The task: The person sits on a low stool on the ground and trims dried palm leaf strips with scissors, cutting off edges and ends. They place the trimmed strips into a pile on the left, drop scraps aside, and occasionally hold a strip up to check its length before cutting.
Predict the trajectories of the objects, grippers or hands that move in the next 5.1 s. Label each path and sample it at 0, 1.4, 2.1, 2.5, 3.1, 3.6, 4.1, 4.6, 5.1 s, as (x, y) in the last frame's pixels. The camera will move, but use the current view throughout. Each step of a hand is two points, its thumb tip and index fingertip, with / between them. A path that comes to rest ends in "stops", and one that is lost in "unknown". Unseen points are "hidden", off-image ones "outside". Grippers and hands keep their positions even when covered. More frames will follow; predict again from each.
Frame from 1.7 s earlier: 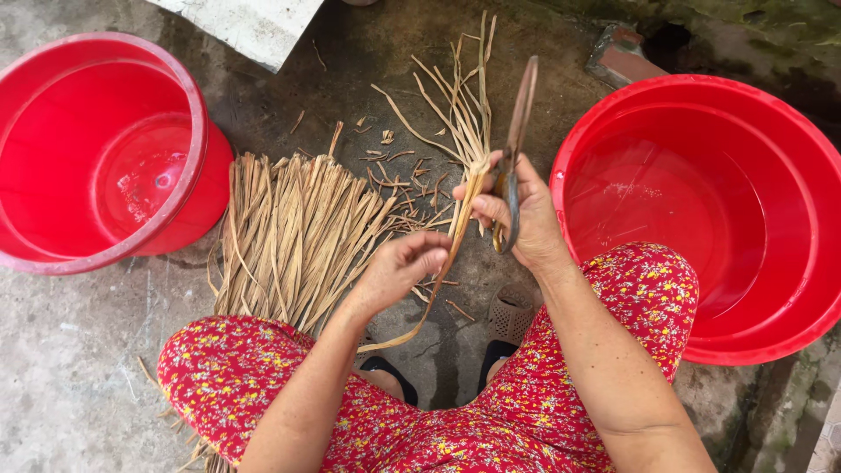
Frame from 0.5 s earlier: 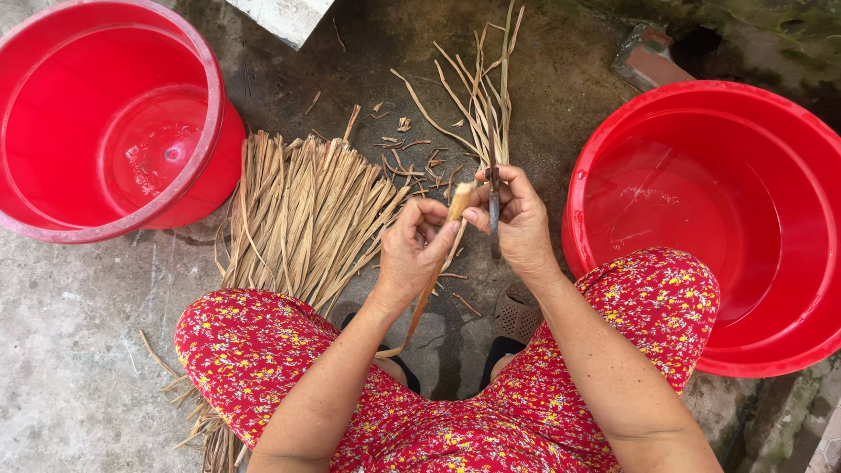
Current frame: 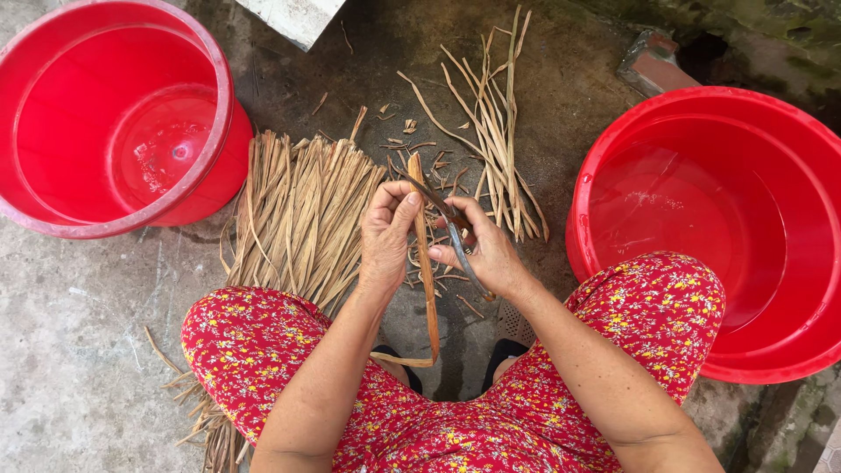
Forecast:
large metal scissors: (444, 210) (586, 135) (598, 129) (560, 156) (495, 177) (427, 221) (418, 243) (553, 118) (575, 126)
dried palm leaf strip: (430, 296) (472, 237) (404, 241) (366, 218) (391, 248) (338, 210) (244, 197) (496, 117) (512, 129)
left hand: (413, 196)/(414, 194) (512, 274)/(527, 283) (342, 181)/(359, 178) (372, 221)/(382, 218) (396, 264)/(404, 255) (353, 214)/(375, 209) (247, 189)/(254, 167) (297, 189)/(301, 178) (363, 231)/(358, 233)
right hand: (431, 254)/(450, 202) (538, 170)/(543, 153) (556, 165)/(597, 129) (534, 186)/(560, 144) (485, 213)/(489, 184) (421, 268)/(423, 229) (411, 273)/(410, 256) (528, 143)/(550, 125) (551, 159)/(566, 135)

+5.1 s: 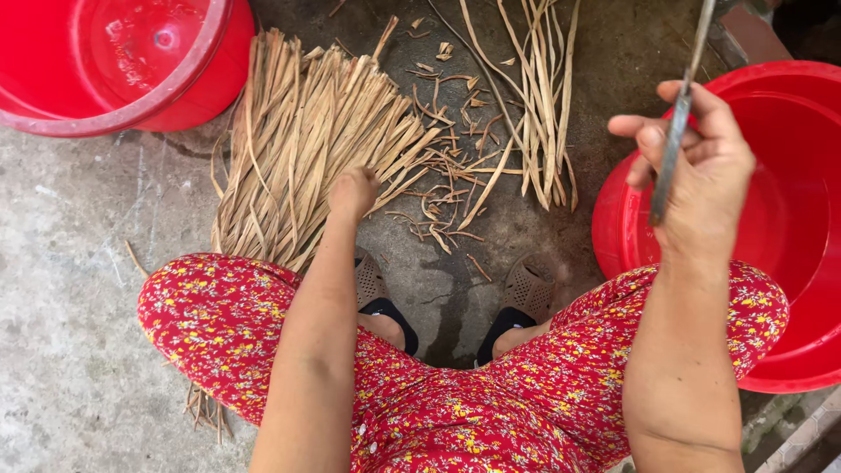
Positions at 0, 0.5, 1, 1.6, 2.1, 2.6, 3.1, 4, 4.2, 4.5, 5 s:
large metal scissors: (687, 89) (663, 126) (605, 123) (561, 147) (551, 148) (487, 187) (473, 186) (522, 166) (525, 165) (495, 183) (682, 138)
pair of dried palm leaf strips: hidden (370, 223) (381, 202) (443, 274) (452, 276) (459, 271) (451, 264) (463, 272) (468, 279) (461, 278) (520, 195)
left hand: (378, 168)/(371, 169) (392, 215)/(382, 199) (416, 159)/(415, 164) (481, 206)/(491, 200) (502, 213)/(496, 202) (436, 163)/(441, 159) (448, 170)/(451, 168) (483, 198)/(478, 182) (487, 199)/(486, 170) (488, 201)/(499, 168) (506, 211)/(534, 257)
right hand: (643, 128)/(666, 99) (631, 155)/(648, 129) (583, 151)/(597, 124) (529, 194)/(547, 145) (513, 194)/(547, 145) (471, 233)/(494, 170) (463, 240)/(478, 184) (485, 202)/(502, 166) (484, 206)/(502, 168) (467, 221)/(486, 178) (597, 160)/(641, 131)

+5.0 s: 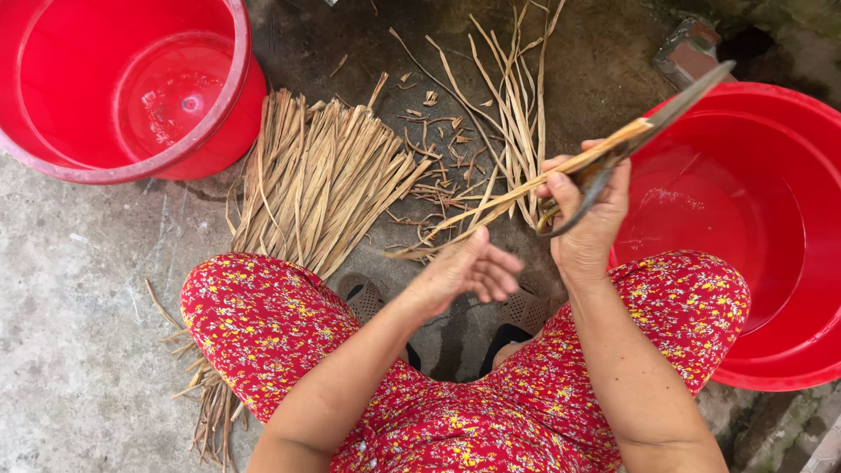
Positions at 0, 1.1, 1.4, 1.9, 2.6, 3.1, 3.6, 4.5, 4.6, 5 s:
large metal scissors: (620, 147) (464, 247) (455, 216) (457, 213) (493, 194) (423, 246) (436, 240) (623, 99) (645, 99) (630, 115)
pair of dried palm leaf strips: (493, 208) (314, 226) (321, 210) (355, 232) (361, 249) (333, 201) (323, 160) (536, 136) stops
left hand: (484, 226)/(516, 267) (283, 158)/(303, 153) (340, 195)/(363, 198) (384, 209)/(401, 219) (411, 219)/(421, 230) (332, 180)/(362, 197) (258, 139)/(259, 117) (377, 193)/(370, 191) (383, 209)/(375, 206) (385, 228)/(370, 224)
right hand: (553, 171)/(587, 145) (454, 272)/(451, 236) (465, 264)/(449, 222) (459, 256)/(454, 234) (473, 227)/(477, 196) (405, 287)/(409, 233) (424, 257)/(424, 232) (589, 125)/(607, 99) (607, 128)/(626, 104) (599, 147)/(616, 122)

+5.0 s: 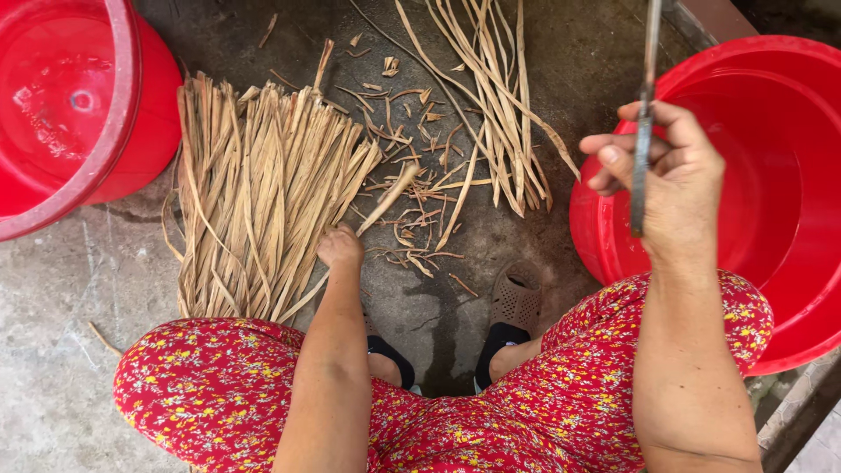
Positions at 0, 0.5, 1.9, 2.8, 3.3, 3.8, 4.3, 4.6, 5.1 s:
large metal scissors: (647, 105) (602, 103) (450, 214) (451, 209) (728, 123) (542, 153) (552, 147) (532, 161) (470, 196)
dried palm leaf strip: (344, 247) (418, 220) (455, 325) (456, 314) (523, 222) (318, 215) (389, 235) (400, 250) (347, 221)
left hand: (354, 221)/(337, 217) (449, 190)/(453, 187) (425, 212)/(426, 212) (422, 215)/(426, 200) (403, 190)/(433, 181) (285, 181)/(295, 164) (396, 244)/(404, 241) (403, 267)/(409, 268) (364, 243)/(375, 238)
right hand: (606, 147)/(628, 113) (567, 141)/(591, 106) (433, 279)/(458, 197) (438, 256)/(440, 209) (655, 168)/(657, 129) (532, 196)/(546, 161) (526, 194)/(542, 137) (511, 201)/(525, 147) (448, 245)/(455, 189)

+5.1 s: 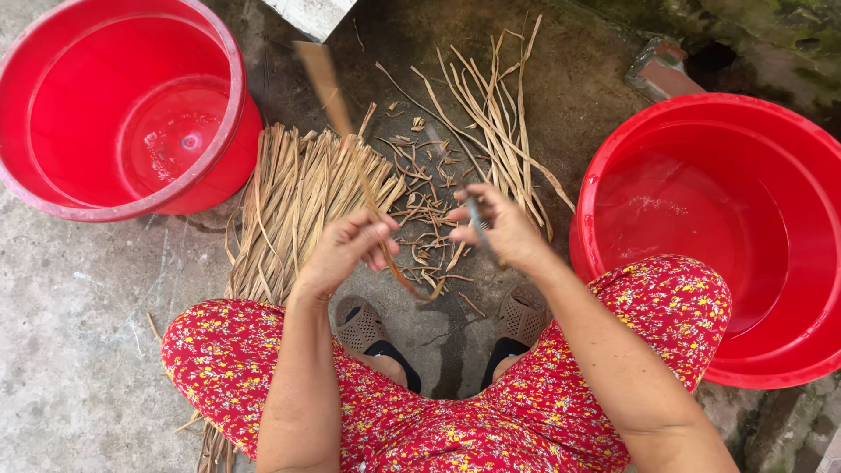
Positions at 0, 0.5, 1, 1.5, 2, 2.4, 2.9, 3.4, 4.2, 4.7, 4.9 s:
large metal scissors: (469, 200) (444, 237) (564, 122) (547, 142) (525, 149) (574, 134) (491, 171) (440, 199) (444, 207) (540, 152) (602, 129)
dried palm leaf strip: (372, 210) (258, 170) (516, 147) (510, 134) hidden hidden hidden hidden hidden hidden hidden
dried palm leaf strip: hidden hidden hidden (353, 233) (397, 200) (474, 233) (457, 270) (439, 258) (436, 259) (469, 212) (488, 218)
left hand: (383, 229)/(393, 228) (264, 181)/(257, 157) (312, 177)/(307, 166) (381, 230)/(371, 216) (424, 178)/(428, 171) (476, 237)/(476, 221) (459, 212)/(464, 205) (417, 191)/(419, 195) (416, 190)/(417, 195) (457, 216)/(474, 230) (435, 206)/(470, 219)
right hand: (450, 236)/(459, 197) (429, 254)/(427, 224) (542, 145)/(561, 124) (529, 169)/(543, 144) (507, 172)/(521, 149) (537, 153)/(555, 130) (466, 208)/(483, 163) (431, 249)/(449, 187) (434, 239)/(443, 204) (494, 185)/(512, 155) (554, 172)/(559, 143)

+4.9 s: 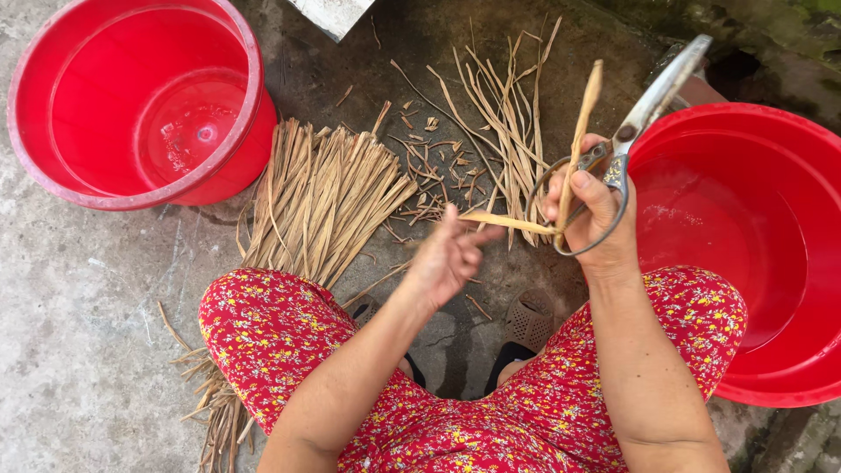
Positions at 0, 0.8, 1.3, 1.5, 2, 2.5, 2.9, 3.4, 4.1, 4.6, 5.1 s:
large metal scissors: (626, 135) (508, 177) (510, 177) (509, 177) (403, 260) (567, 122) (621, 119) (614, 127) (533, 153) (459, 203) (453, 206)
dried palm leaf strip: (506, 222) (381, 222) (409, 244) (381, 245) (338, 207) (527, 139) (527, 139) (527, 139) hidden hidden hidden
dried palm leaf strip: (388, 277) (388, 277) (388, 277) (388, 277) (388, 277) (388, 277) (398, 258) (413, 218) (490, 313) (415, 308) (421, 312)
left hand: (450, 207)/(484, 221) (387, 197)/(404, 190) (410, 242)/(423, 249) (390, 230)/(404, 234) (304, 182)/(328, 172) (393, 204)/(393, 193) (423, 273)/(419, 260) (433, 218)/(431, 213) (476, 237)/(476, 209) (438, 203)/(442, 201) (435, 204)/(437, 207)
right hand: (574, 178)/(580, 148) (494, 214)/(495, 178) (498, 208)/(498, 181) (495, 205)/(499, 190) (397, 291)/(399, 262) (546, 137)/(567, 120) (591, 138)/(606, 120) (584, 150)/(598, 130) (489, 200)/(511, 164) (449, 256)/(472, 194) (456, 254)/(468, 204)

